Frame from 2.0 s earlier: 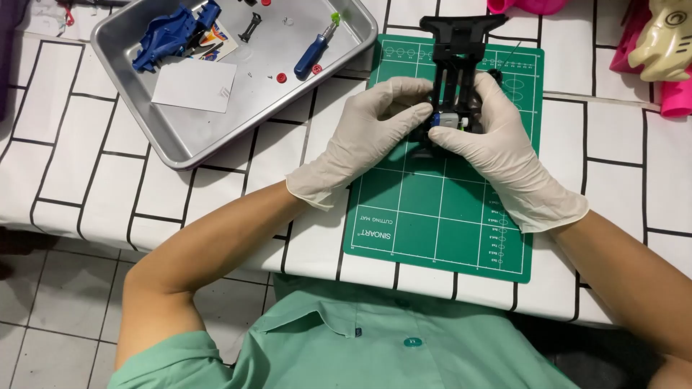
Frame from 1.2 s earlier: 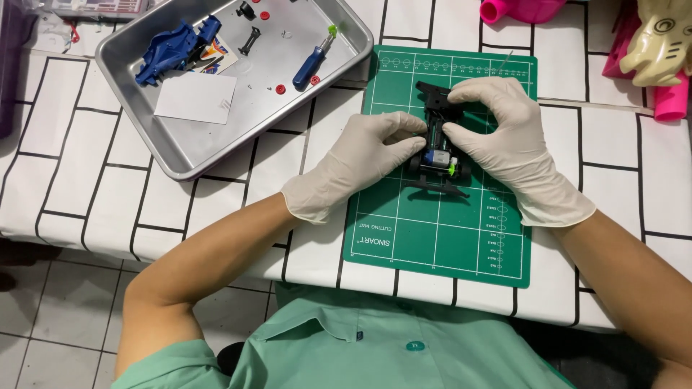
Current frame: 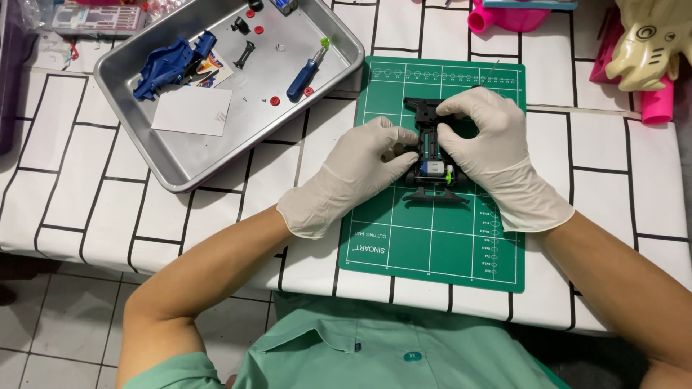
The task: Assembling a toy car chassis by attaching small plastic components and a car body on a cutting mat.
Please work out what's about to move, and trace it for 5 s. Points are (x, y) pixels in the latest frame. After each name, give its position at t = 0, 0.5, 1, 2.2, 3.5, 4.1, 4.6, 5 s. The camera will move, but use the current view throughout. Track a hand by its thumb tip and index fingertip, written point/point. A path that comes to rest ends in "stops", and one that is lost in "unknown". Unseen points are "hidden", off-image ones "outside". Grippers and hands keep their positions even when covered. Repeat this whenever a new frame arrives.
black wheel with metal axle: hidden hidden hidden (476, 95) (477, 92) (487, 94) (496, 95) (492, 105)
small black wheel: (255, 4) (255, 4) (255, 4) (255, 4) (255, 4) (255, 4) (255, 4) (309, 46)
left hand: (408, 156)/(418, 140) (409, 156)/(415, 141) (387, 113)/(391, 102) (254, 66)/(247, 38) (231, 26)/(234, 5) (225, 23)/(241, 22) (197, 43)/(187, 49) (228, 24)/(226, 32)
right hand: (441, 121)/(437, 113) (440, 123)/(436, 112) (447, 115)/(441, 107) (494, 92)/(481, 82) (484, 81)/(476, 74) (488, 82)/(476, 74) (500, 80)/(487, 72) (497, 84)/(488, 73)

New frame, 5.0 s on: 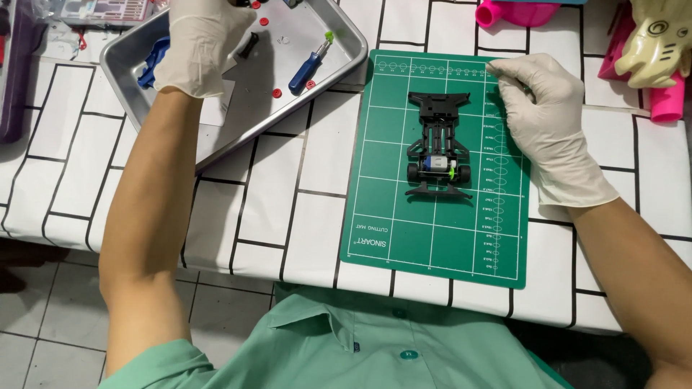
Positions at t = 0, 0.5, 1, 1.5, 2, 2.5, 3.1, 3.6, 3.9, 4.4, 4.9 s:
black wheel with metal axle: (494, 99) (490, 109) (485, 119) (508, 121) (505, 126) (505, 129) (492, 122) (479, 114) stops
small black wheel: (312, 36) (387, 98) (396, 118) (403, 120) (403, 123) (403, 125) (405, 119) stops
left hand: (232, 15)/(230, 23) (400, 109)/(395, 92) (410, 128)/(405, 99) (418, 125)/(415, 108) stops
right hand: (500, 78)/(491, 67) (495, 103)/(486, 102) (487, 111)/(478, 113) (480, 120)/(475, 115) (473, 124)/(472, 120) (467, 130)/(466, 120) (463, 128)/(465, 113) (466, 127)/(474, 101) stops

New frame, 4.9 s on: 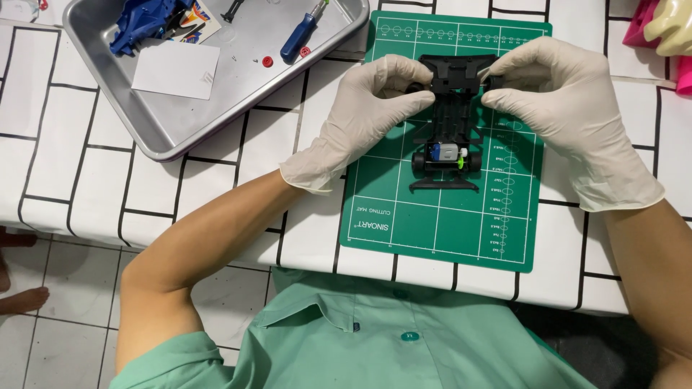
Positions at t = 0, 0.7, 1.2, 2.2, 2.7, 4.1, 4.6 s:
black toy car chassis: (451, 122) (451, 121) (452, 124) (463, 112) (463, 115) (464, 119) (462, 123)
black wheel with metal axle: (494, 83) (491, 81) (490, 80) (511, 82) (512, 83) (508, 84) (505, 87)
left hand: (432, 97)/(428, 82) (431, 94)/(428, 82) (431, 94)/(429, 86) (429, 96)/(435, 67) (422, 92)/(434, 64) (427, 89)/(433, 66) (427, 93)/(434, 71)
right hand: (481, 99)/(493, 73) (486, 100)/(510, 45) (479, 91)/(478, 62) (480, 80)/(488, 45) (477, 82)/(488, 40) (477, 80)/(485, 37) (468, 85)/(479, 51)

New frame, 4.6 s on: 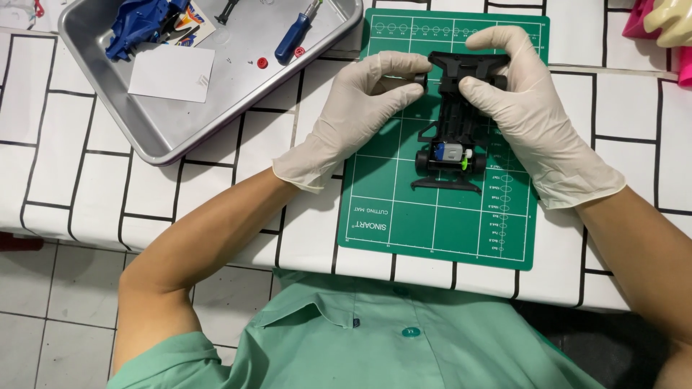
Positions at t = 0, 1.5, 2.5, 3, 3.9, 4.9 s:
small black wheel: (419, 81) (423, 93) stops
left hand: (421, 90)/(427, 67) (428, 107)/(429, 79) (429, 113)/(428, 82) stops
right hand: (462, 81)/(472, 46) (464, 90)/(468, 63) (464, 91)/(474, 72) (464, 91)/(479, 77) stops

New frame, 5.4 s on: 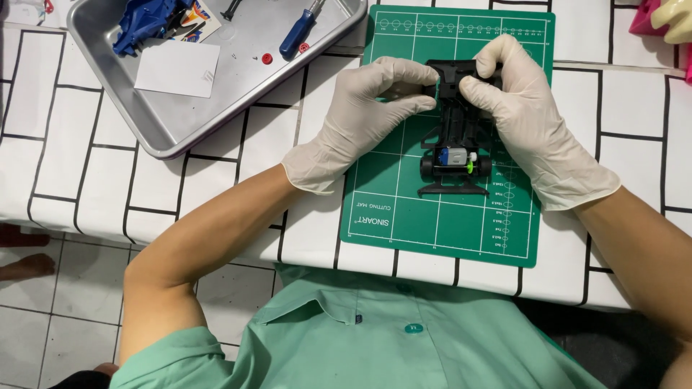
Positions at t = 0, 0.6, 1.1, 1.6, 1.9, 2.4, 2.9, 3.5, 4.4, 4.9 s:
black toy car chassis: (457, 125) (456, 125) (456, 125) (456, 126) (455, 126) (454, 127) (451, 123) (445, 118) (436, 117) (437, 118)
left hand: (434, 107)/(431, 78) (435, 106)/(433, 79) (434, 107)/(431, 78) (435, 110)/(433, 76) (434, 110)/(432, 80) (434, 107)/(433, 78) (436, 101)/(425, 76) (423, 84)/(411, 55) (418, 83)/(415, 59) (419, 87)/(414, 51)
right hand: (468, 86)/(486, 76) (465, 87)/(487, 77) (465, 87)/(487, 77) (465, 84)/(489, 77) (464, 86)/(487, 78) (462, 86)/(487, 79) (461, 83)/(470, 55) (463, 77)/(457, 52) (462, 79)/(455, 59) (460, 80)/(454, 62)

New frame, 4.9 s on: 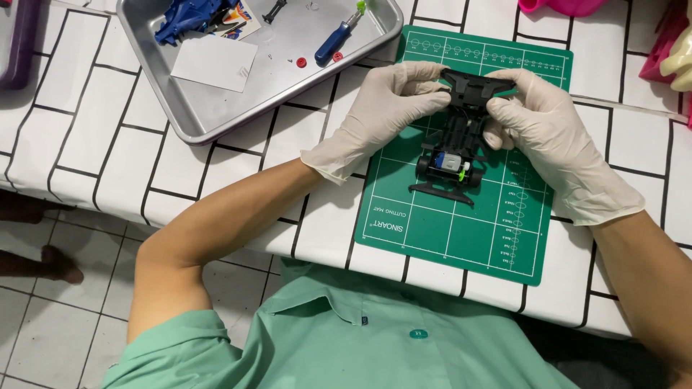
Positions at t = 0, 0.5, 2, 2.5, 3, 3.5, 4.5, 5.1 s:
left hand: (448, 102)/(445, 70) (444, 90)/(441, 66) (442, 96)/(439, 70) (444, 93)/(440, 70) (442, 87)/(438, 67) (442, 90)/(439, 68) (445, 99)/(438, 70) (445, 100)/(440, 70)
right hand: (487, 100)/(481, 84) (496, 95)/(482, 82) (490, 99)/(492, 109) (489, 102)/(492, 108) (494, 97)/(489, 100) (494, 99)/(494, 101) stops

